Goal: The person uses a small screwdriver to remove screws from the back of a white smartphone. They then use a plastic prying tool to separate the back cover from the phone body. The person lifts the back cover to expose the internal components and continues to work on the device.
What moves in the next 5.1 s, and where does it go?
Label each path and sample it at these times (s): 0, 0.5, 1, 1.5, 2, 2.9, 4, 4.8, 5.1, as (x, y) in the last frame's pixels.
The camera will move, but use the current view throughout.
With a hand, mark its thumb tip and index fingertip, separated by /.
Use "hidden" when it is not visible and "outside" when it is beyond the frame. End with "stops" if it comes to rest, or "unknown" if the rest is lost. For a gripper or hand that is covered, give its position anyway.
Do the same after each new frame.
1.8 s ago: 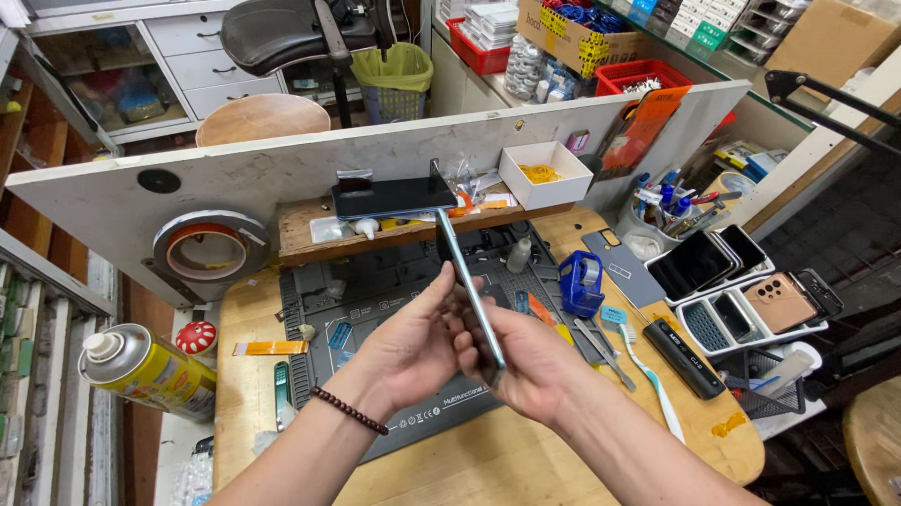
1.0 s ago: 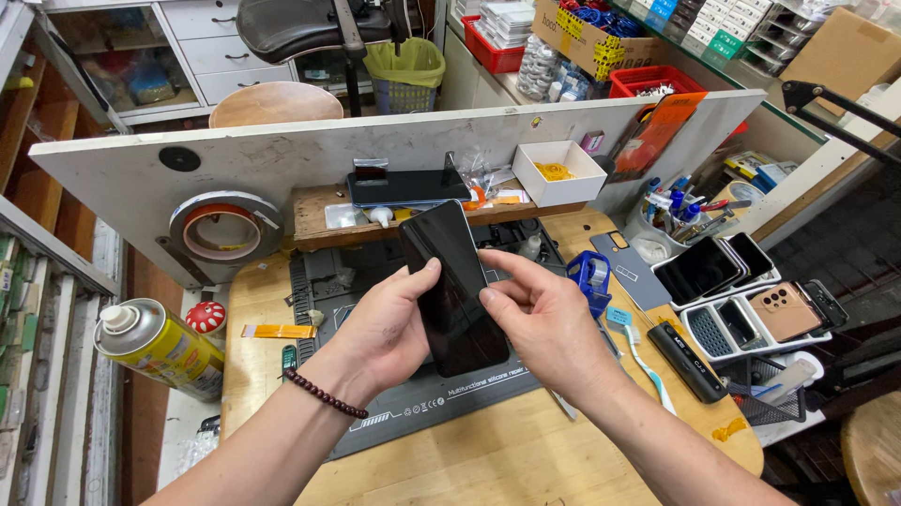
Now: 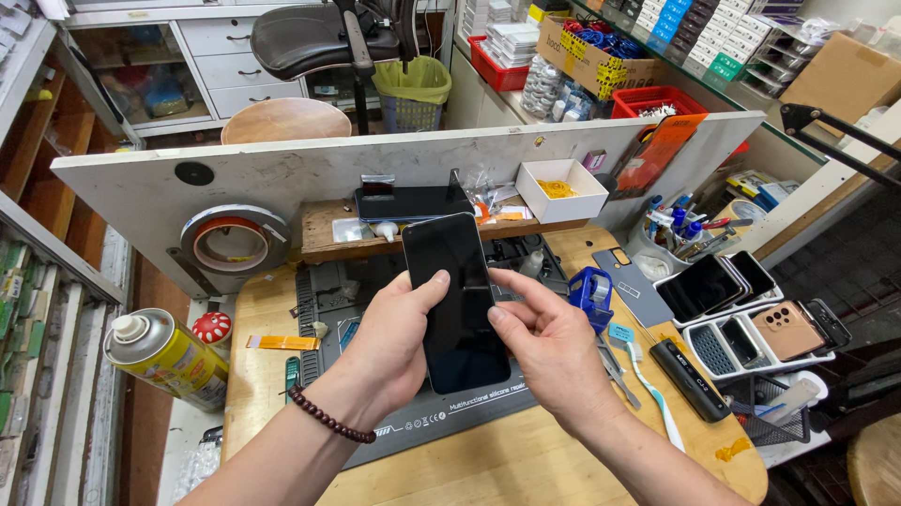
smartphone with exposed battery: (455, 302) (454, 307) (453, 308) (453, 308) (454, 308) (449, 317) (468, 316) (479, 310) (480, 309)
left hand: (444, 272)/(461, 270) (440, 276)/(457, 279) (440, 276)/(458, 279) (440, 275)/(458, 280) (442, 277)/(458, 280) (448, 283)/(443, 274) (437, 302)/(449, 277) (456, 283)/(478, 272) (462, 282)/(481, 271)
right hand: (491, 316)/(489, 275) (490, 319)/(487, 279) (489, 321)/(485, 281) (489, 320)/(486, 282) (489, 322)/(486, 282) (471, 323)/(476, 291) (492, 317)/(488, 297) (497, 321)/(471, 325) (495, 321)/(468, 329)

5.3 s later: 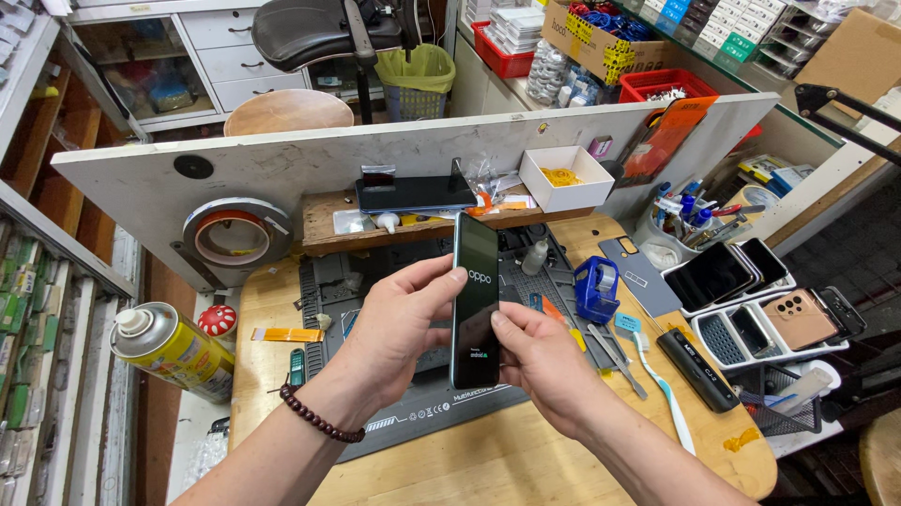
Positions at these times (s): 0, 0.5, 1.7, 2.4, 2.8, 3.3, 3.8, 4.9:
smartphone with exposed battery: (476, 301) (466, 301) (454, 317) (474, 307) (473, 316) (472, 307) (478, 319) (444, 306)
left hand: (459, 275)/(475, 265) (447, 287)/(461, 270) (452, 292)/(494, 312) (441, 286)/(474, 290) (482, 313)/(460, 295) (455, 351)/(440, 279) (454, 372)/(435, 294) (308, 417)/(290, 416)
right hand: (497, 317)/(470, 319) (509, 332)/(495, 323) (509, 286)/(488, 284) (516, 287)/(493, 292) (503, 305)/(487, 316) (546, 351)/(539, 351) (538, 385)/(547, 380) (467, 377)/(468, 370)

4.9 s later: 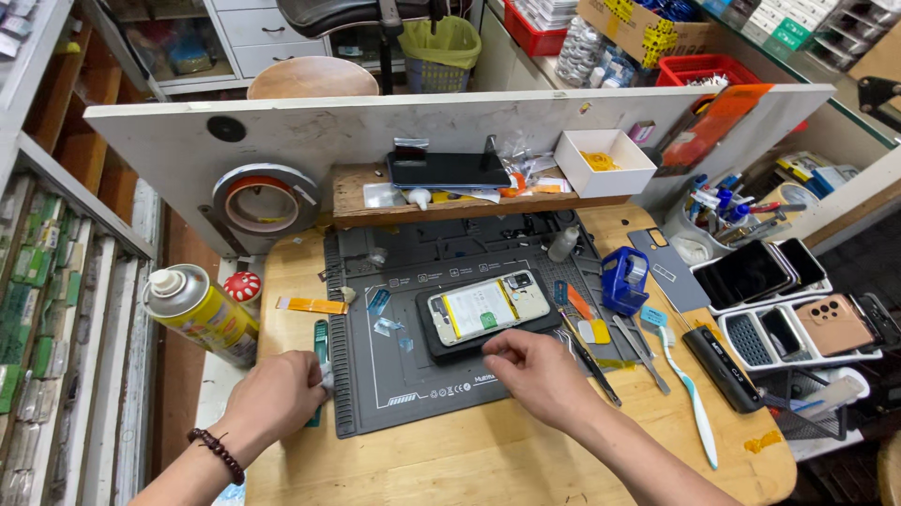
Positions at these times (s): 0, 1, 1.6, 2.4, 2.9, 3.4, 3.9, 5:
small white cleaning wipe: (325, 379) hidden hidden (469, 315) (438, 311) (436, 310) (436, 306) (471, 324)
left hand: (329, 391)/(311, 388) (224, 278)/(181, 238) (218, 283)/(185, 243) (404, 343)/(384, 285) (453, 346)/(434, 291) (449, 342)/(434, 291) (448, 346)/(436, 290) (451, 355)/(434, 292)
right hand: (490, 363)/(490, 355) (169, 263)/(150, 253) (169, 261)/(161, 257) (469, 315)/(470, 305) (442, 327)/(440, 320) (440, 329)/(442, 325) (438, 326)/(441, 323) (469, 338)/(471, 331)

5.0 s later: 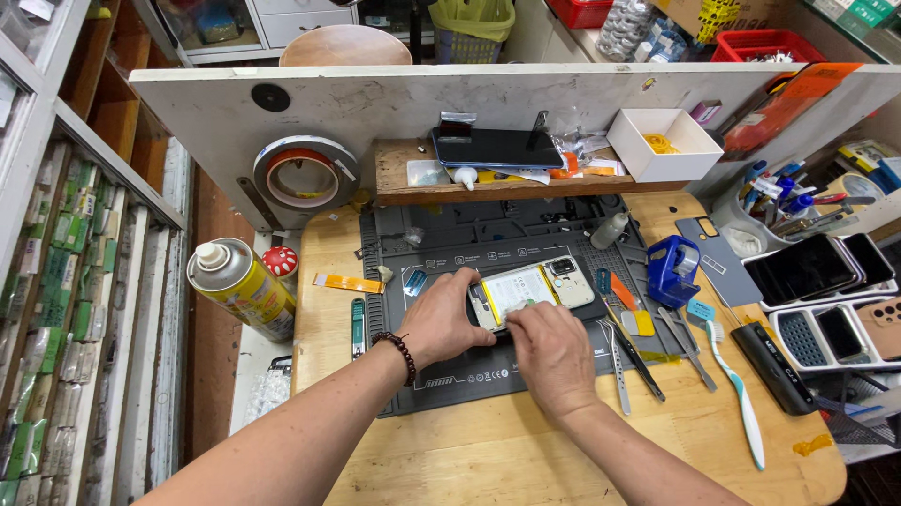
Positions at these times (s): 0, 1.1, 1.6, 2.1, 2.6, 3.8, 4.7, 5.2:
smartphone with exposed battery: (529, 291) (530, 292) (509, 296) (505, 292) (527, 285) (514, 294) (528, 295) (530, 290)
right hand: (511, 327)/(513, 320) (517, 314)/(519, 313) (515, 282)/(518, 280) (520, 271)/(522, 272) (500, 280)/(502, 280) (521, 283)/(522, 283) (525, 293)/(528, 293) (528, 294)/(527, 296)

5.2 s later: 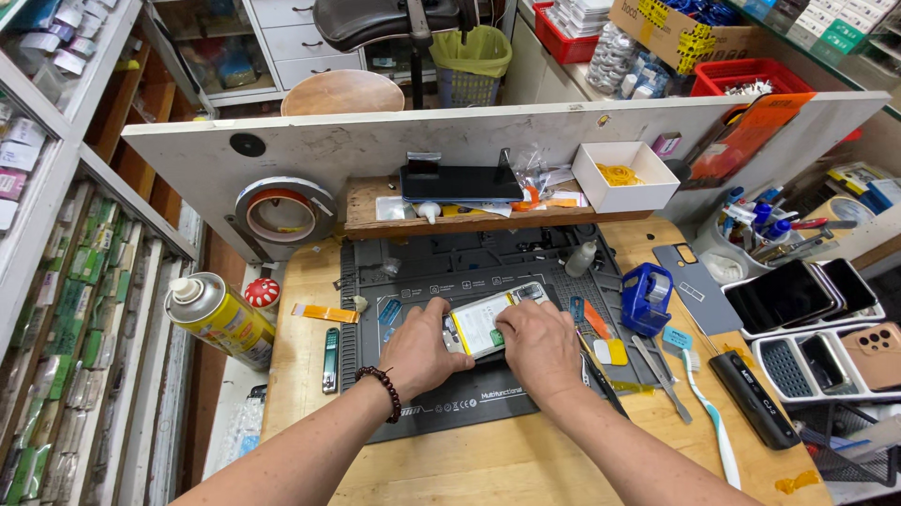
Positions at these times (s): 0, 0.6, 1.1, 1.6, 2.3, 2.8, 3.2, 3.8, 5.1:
right hand: (500, 324)/(500, 325) (489, 334)/(489, 331) (497, 335)/(496, 333) (488, 337)/(486, 336) (465, 342)/(468, 343) (460, 351)/(465, 354) (459, 345)/(460, 346) (459, 341)/(460, 340) (475, 314)/(478, 313)

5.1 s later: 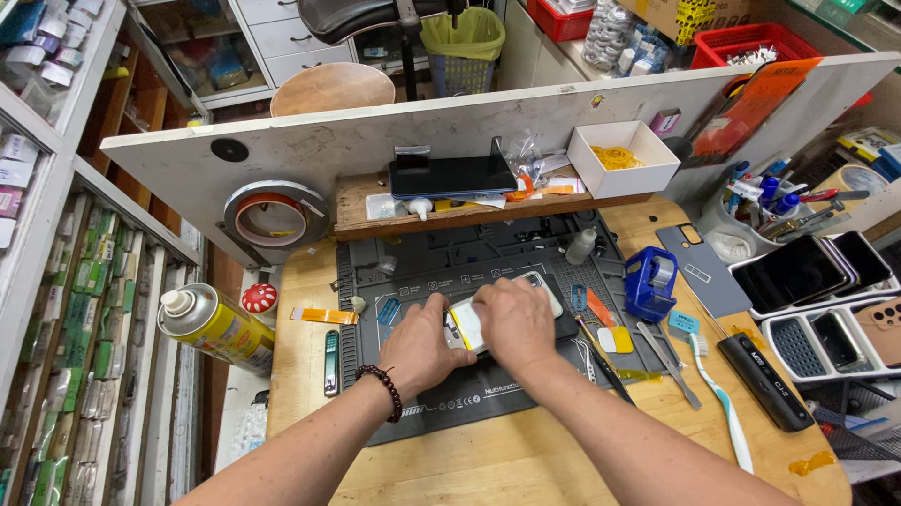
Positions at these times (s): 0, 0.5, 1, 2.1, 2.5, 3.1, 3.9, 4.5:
right hand: (475, 305)/(478, 303) (467, 315)/(472, 313) (515, 321)/(519, 318) (544, 299)/(546, 297) (540, 317)/(541, 313) (528, 311)/(529, 308) (518, 293)/(519, 290) (543, 294)/(546, 293)

